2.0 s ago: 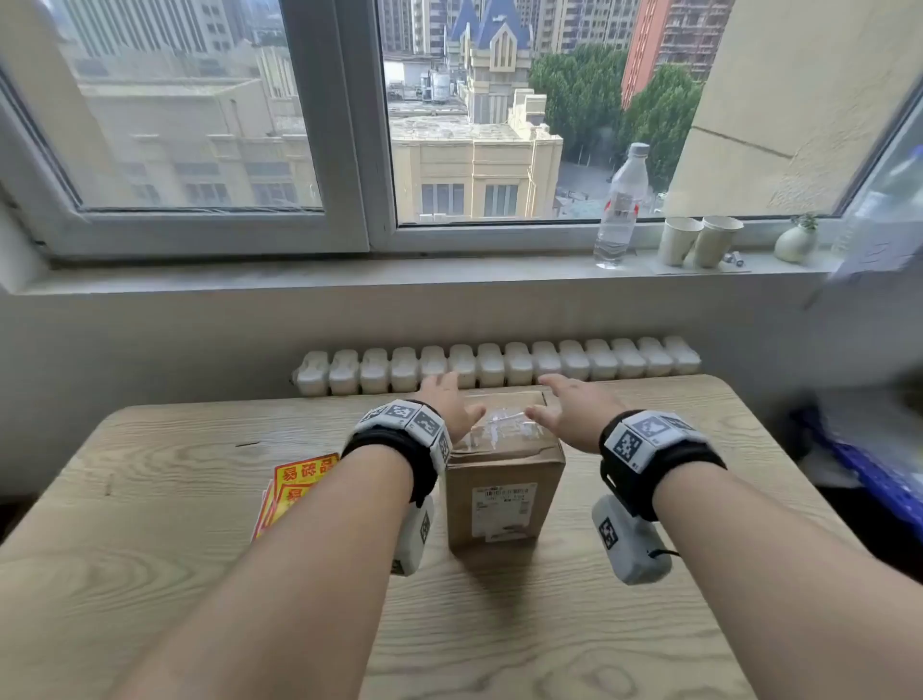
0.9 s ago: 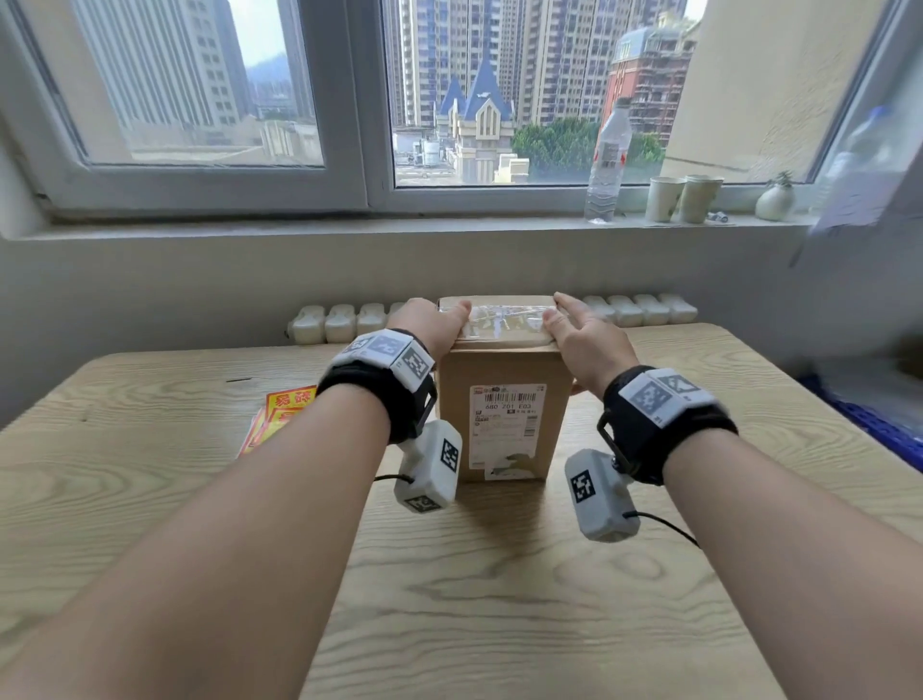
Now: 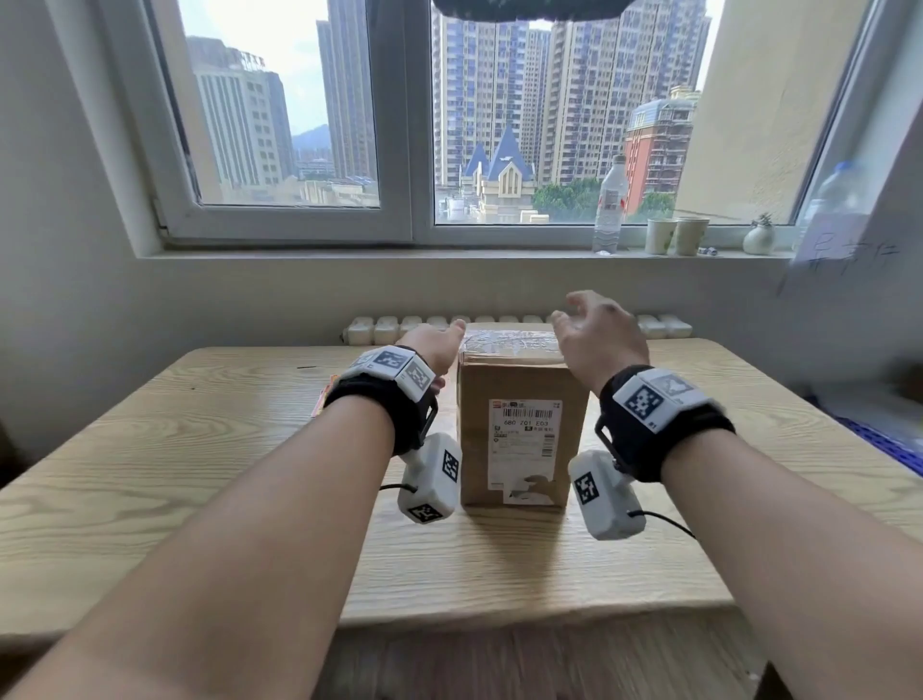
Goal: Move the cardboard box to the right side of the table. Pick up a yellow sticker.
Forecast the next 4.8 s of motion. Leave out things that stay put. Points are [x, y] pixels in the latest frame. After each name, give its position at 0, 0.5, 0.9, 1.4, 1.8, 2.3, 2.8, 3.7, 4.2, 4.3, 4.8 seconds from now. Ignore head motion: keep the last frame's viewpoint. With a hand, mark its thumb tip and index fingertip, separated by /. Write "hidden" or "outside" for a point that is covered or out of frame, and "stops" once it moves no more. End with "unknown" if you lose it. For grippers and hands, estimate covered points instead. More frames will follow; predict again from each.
yellow and red fragile sticker: [350, 398] [350, 398] [350, 398] [351, 418] [349, 395] [330, 395] [352, 329] [374, 320] [373, 344] [384, 381] [396, 328]
left hand: [460, 317]/[447, 349] [310, 381]/[310, 393] [323, 408]/[334, 405] [323, 419]/[322, 412] [323, 395]/[316, 418] [294, 414]/[294, 401] [314, 347]/[317, 355] [381, 358]/[381, 359] [377, 356]/[379, 353] [376, 356]/[378, 353] [297, 400]/[303, 402]
right hand: [554, 312]/[566, 300] [372, 353]/[364, 353] [378, 420]/[358, 400] [363, 429]/[365, 427] [364, 409]/[360, 415] [322, 440]/[335, 401] [362, 349]/[353, 339] [392, 328]/[385, 327] [386, 328]/[379, 348] [369, 335]/[372, 360] [416, 298]/[407, 304]

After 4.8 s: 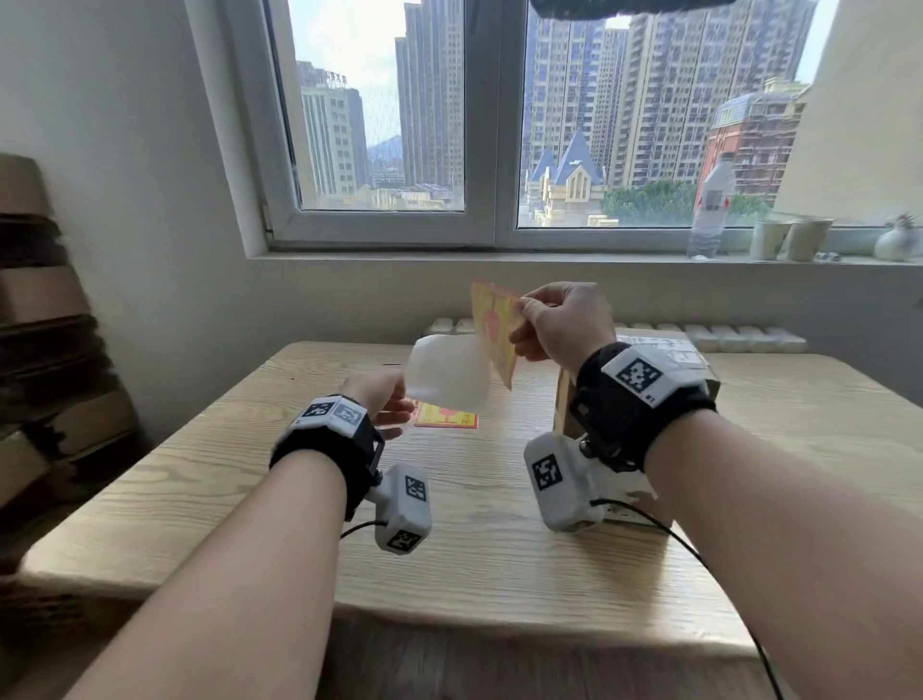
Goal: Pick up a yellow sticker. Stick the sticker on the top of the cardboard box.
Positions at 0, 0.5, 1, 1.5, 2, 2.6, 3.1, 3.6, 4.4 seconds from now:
yellow and red fragile sticker: [496, 329] [473, 309] [564, 284] [638, 327] [638, 337] [633, 344] [628, 345] [619, 349] [625, 352]
white sticker backing paper: [447, 371] [417, 448] stops
left hand: [401, 395]/[408, 397] [404, 366]/[409, 387] [530, 311]/[529, 299] [610, 347]/[598, 330] [624, 346]/[602, 326] [636, 354]/[596, 334] [629, 332]/[616, 304] [616, 341]/[607, 323] [540, 419]/[548, 384]
right hand: [525, 299]/[514, 305] [521, 294]/[512, 302] [610, 288]/[603, 294] [677, 338]/[676, 336] [676, 343]/[667, 340] [639, 360]/[665, 354] [662, 329]/[654, 318] [633, 337]/[621, 324] [713, 369]/[672, 384]

